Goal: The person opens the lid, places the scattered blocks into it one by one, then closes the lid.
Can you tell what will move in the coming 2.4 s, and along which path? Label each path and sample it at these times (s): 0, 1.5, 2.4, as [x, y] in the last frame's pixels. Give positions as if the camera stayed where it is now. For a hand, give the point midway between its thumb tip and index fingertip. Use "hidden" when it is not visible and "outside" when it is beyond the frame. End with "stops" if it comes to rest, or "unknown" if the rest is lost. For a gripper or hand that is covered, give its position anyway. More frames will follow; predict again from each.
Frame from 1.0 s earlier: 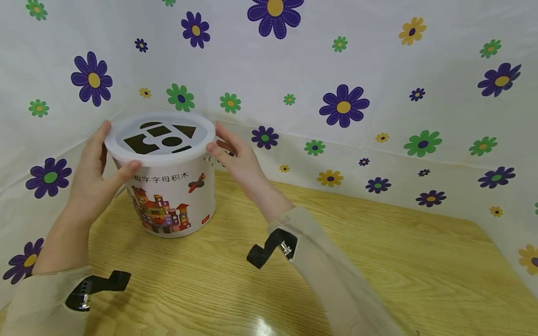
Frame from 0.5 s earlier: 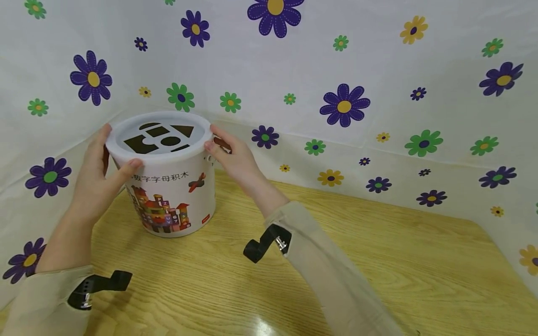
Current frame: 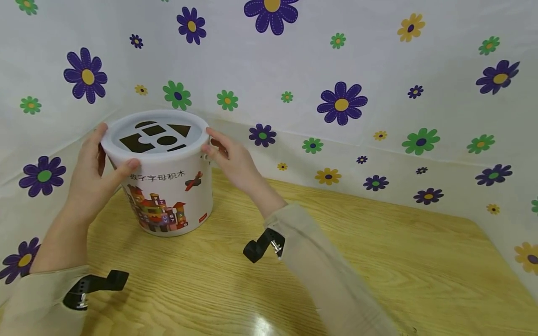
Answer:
white toy block bucket: [165, 189] [206, 191] hidden
white shape-sorter lid: [156, 134] [203, 142] hidden
left hand: [127, 143] [183, 163] unknown
right hand: [208, 138] [243, 172] unknown

